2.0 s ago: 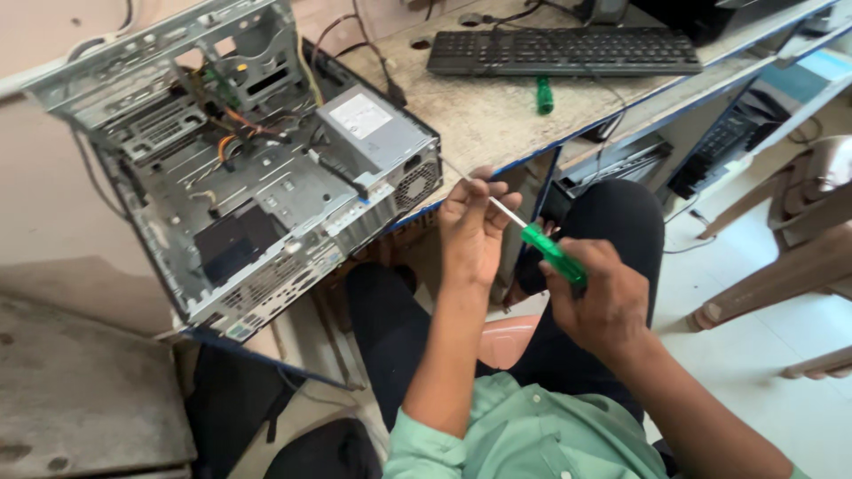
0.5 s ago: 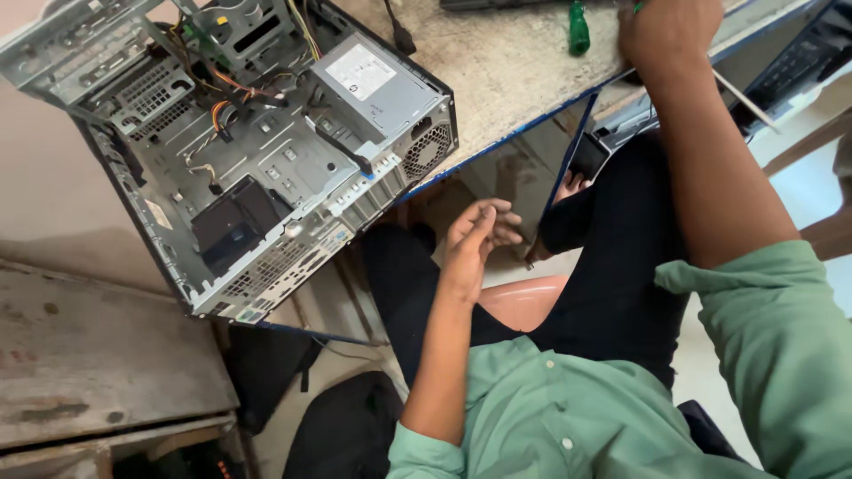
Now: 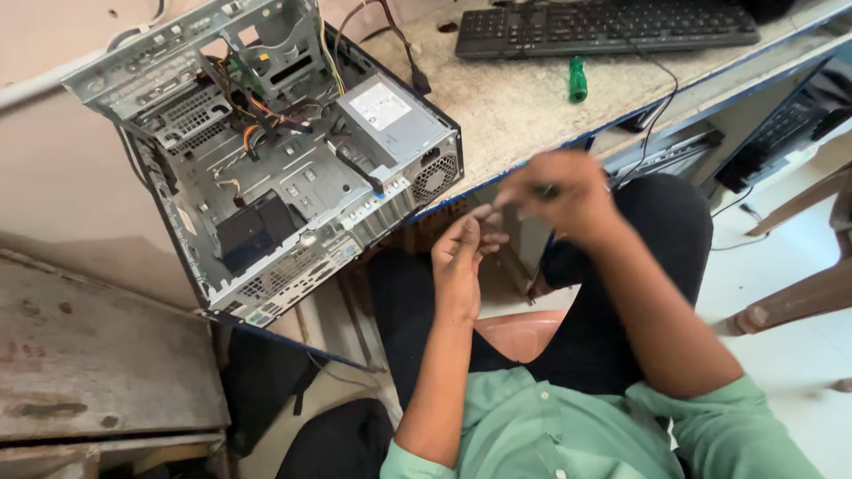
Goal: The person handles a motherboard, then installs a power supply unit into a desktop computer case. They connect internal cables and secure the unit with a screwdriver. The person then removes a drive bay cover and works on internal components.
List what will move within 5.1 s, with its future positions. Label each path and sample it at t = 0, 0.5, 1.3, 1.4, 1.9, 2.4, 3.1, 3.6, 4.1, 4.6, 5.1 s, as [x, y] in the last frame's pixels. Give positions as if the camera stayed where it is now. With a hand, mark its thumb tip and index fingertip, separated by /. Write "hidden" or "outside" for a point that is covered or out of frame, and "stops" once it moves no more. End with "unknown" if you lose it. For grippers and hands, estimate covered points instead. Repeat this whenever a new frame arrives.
long green-handled screwdriver: [549, 193] [511, 231] [556, 252] [555, 253] [558, 249] [525, 278] [510, 291] stops
left hand: [472, 224]/[489, 212] [462, 249]/[471, 245] [435, 239]/[443, 230] [433, 239]/[441, 230] [430, 240]/[439, 231] [412, 224]/[423, 217] [421, 221]/[433, 210] [422, 220]/[435, 210] [437, 232]/[450, 221] [453, 238]/[461, 233] [452, 238]/[464, 233]
right hand: [516, 189]/[522, 189] [477, 258]/[485, 235] [608, 280]/[639, 273] [604, 281]/[635, 275] [637, 266]/[636, 276] [544, 293]/[552, 274] [517, 310]/[511, 275] [512, 309]/[506, 278] [520, 296]/[497, 289] [515, 313]/[524, 288] [506, 310]/[515, 283]

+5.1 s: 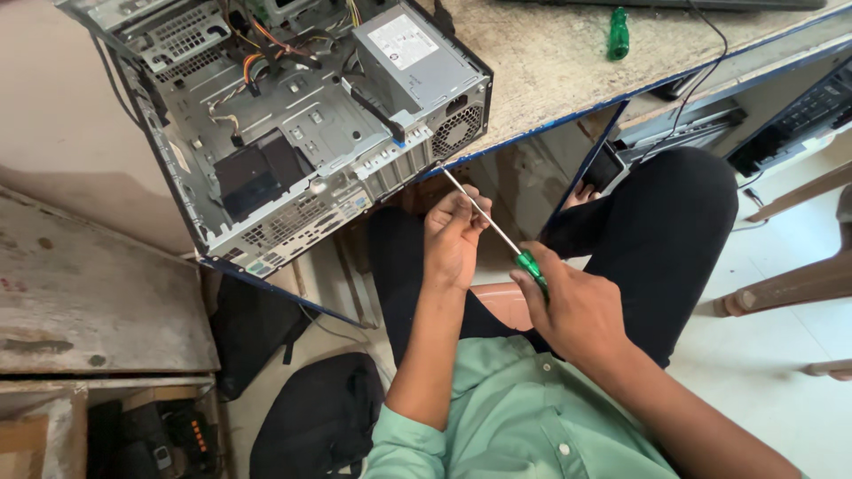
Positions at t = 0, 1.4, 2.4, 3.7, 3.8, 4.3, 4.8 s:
left hand: [463, 198]/[476, 194] [481, 211]/[492, 201] [484, 211]/[492, 200] [488, 212]/[501, 204] stops
right hand: [519, 277]/[529, 250] [529, 265]/[532, 246] [536, 250]/[520, 244] [531, 263]/[532, 235] [532, 262]/[530, 234] [545, 257]/[527, 236] [527, 264]/[520, 228]

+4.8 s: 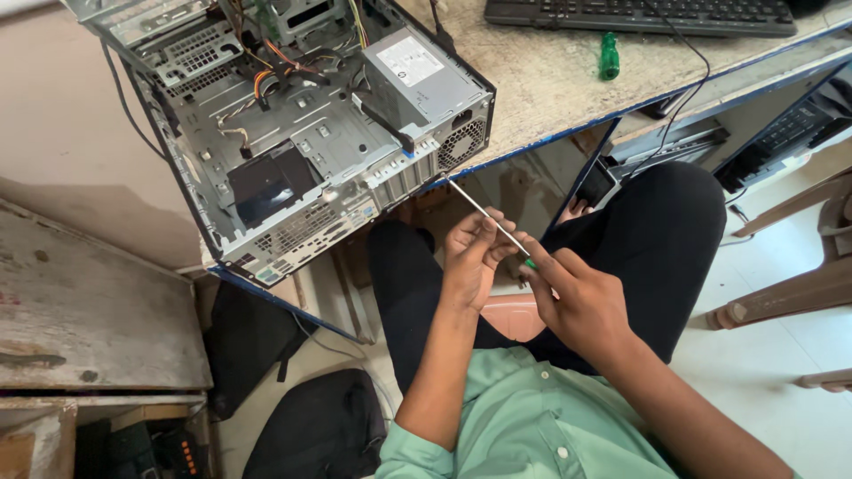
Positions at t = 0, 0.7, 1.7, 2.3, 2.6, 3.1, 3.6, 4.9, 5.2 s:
long green-handled screwdriver: [524, 254] [513, 256] [596, 163] [621, 36] [632, 35] [629, 38] [643, 40] [460, 181] [522, 231]
left hand: [487, 221]/[499, 217] [485, 221]/[491, 217] [532, 229]/[535, 194] [421, 156]/[406, 124] [422, 159]/[407, 125] [424, 156]/[407, 126] [425, 158]/[409, 127] [435, 178]/[436, 172] [438, 175]/[439, 170]
right hand: [529, 272]/[522, 236] [522, 263]/[506, 258] [586, 131]/[604, 128] [648, 45]/[645, 41] [654, 49]/[655, 41] [652, 43]/[650, 37] [628, 50]/[648, 47] [448, 196]/[455, 180] [523, 249]/[514, 235]

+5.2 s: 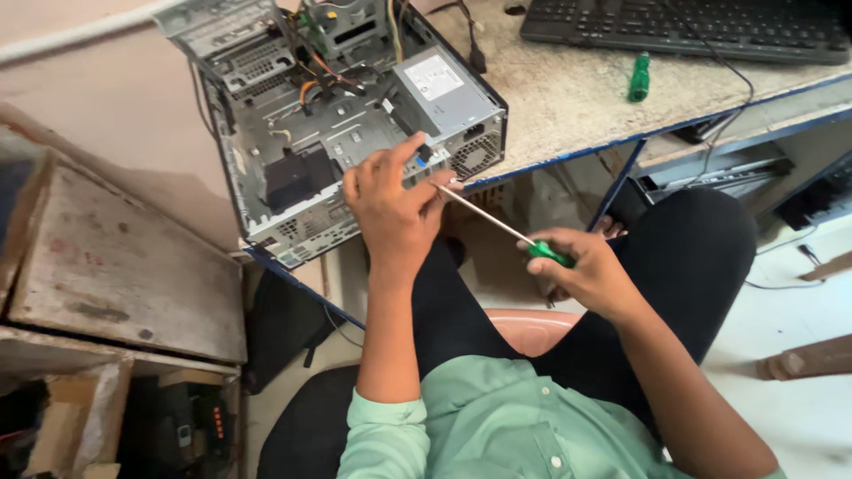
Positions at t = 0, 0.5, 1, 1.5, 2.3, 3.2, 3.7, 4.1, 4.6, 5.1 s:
long green-handled screwdriver: [532, 245] [561, 250] [563, 248] [565, 251] [565, 258] [567, 236] [568, 240] [565, 237] [562, 234] [561, 228]
left hand: [448, 183]/[448, 178] [456, 193]/[448, 185] [455, 197]/[450, 188] [456, 199]/[451, 190] [449, 193]/[451, 188] [455, 157]/[457, 140] [450, 163]/[455, 156] [456, 161]/[466, 149] [458, 155]/[477, 141] [455, 154]/[480, 137]
right hand: [531, 263]/[525, 248] [563, 265]/[555, 237] [565, 264]/[560, 237] [563, 267]/[560, 241] [563, 272]/[558, 250] [561, 247]/[564, 223] [563, 252]/[564, 226] [560, 250]/[562, 226] [555, 244]/[560, 219] [552, 240]/[561, 217]

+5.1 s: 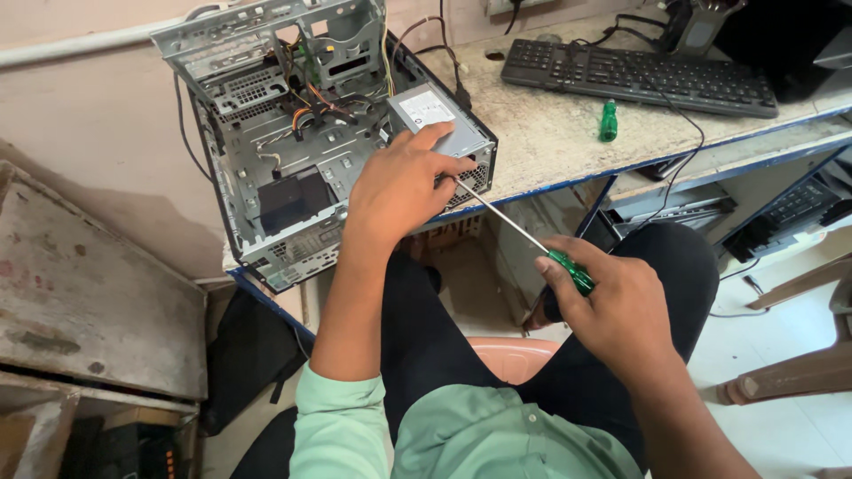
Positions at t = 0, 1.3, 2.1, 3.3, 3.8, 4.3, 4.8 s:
left hand: [447, 182]/[471, 167] [445, 181]/[456, 118] [448, 179]/[442, 124] [447, 180]/[442, 132] [446, 177]/[443, 142] [445, 179]/[444, 137] [447, 179]/[446, 134]

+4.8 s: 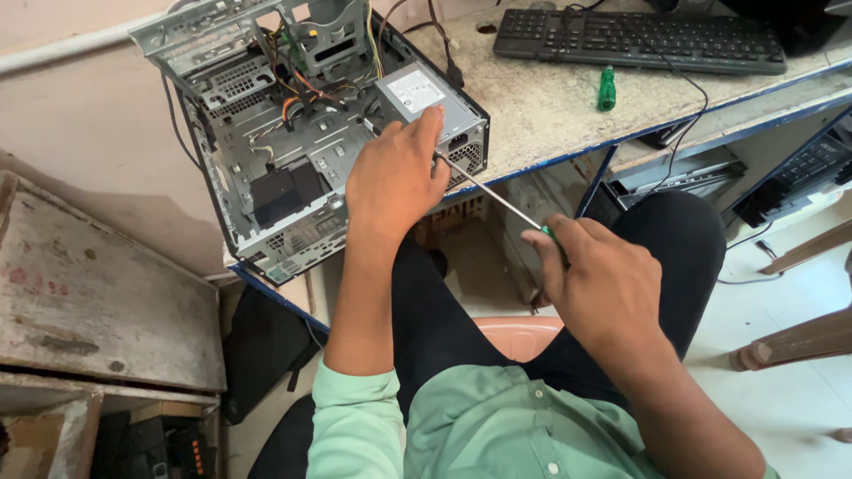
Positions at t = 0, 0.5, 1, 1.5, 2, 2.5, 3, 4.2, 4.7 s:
long green-handled screwdriver: [542, 230] [540, 234] [535, 236] [524, 226] [536, 240] [516, 252] [506, 252] [507, 250] [514, 245]
left hand: [440, 161]/[435, 114] [441, 162]/[434, 113] [441, 163]/[434, 114] [473, 181]/[472, 159] [498, 214]/[507, 195] [495, 212]/[501, 201] [489, 214]/[497, 195] [485, 210]/[491, 197] [475, 210]/[490, 201]
right hand: [531, 236]/[549, 225] [526, 238]/[547, 219] [537, 227]/[562, 243] [533, 233]/[554, 252] [550, 277]/[559, 262] [522, 304]/[558, 284] [515, 326]/[562, 297] [522, 315]/[561, 288] [545, 297]/[595, 308]

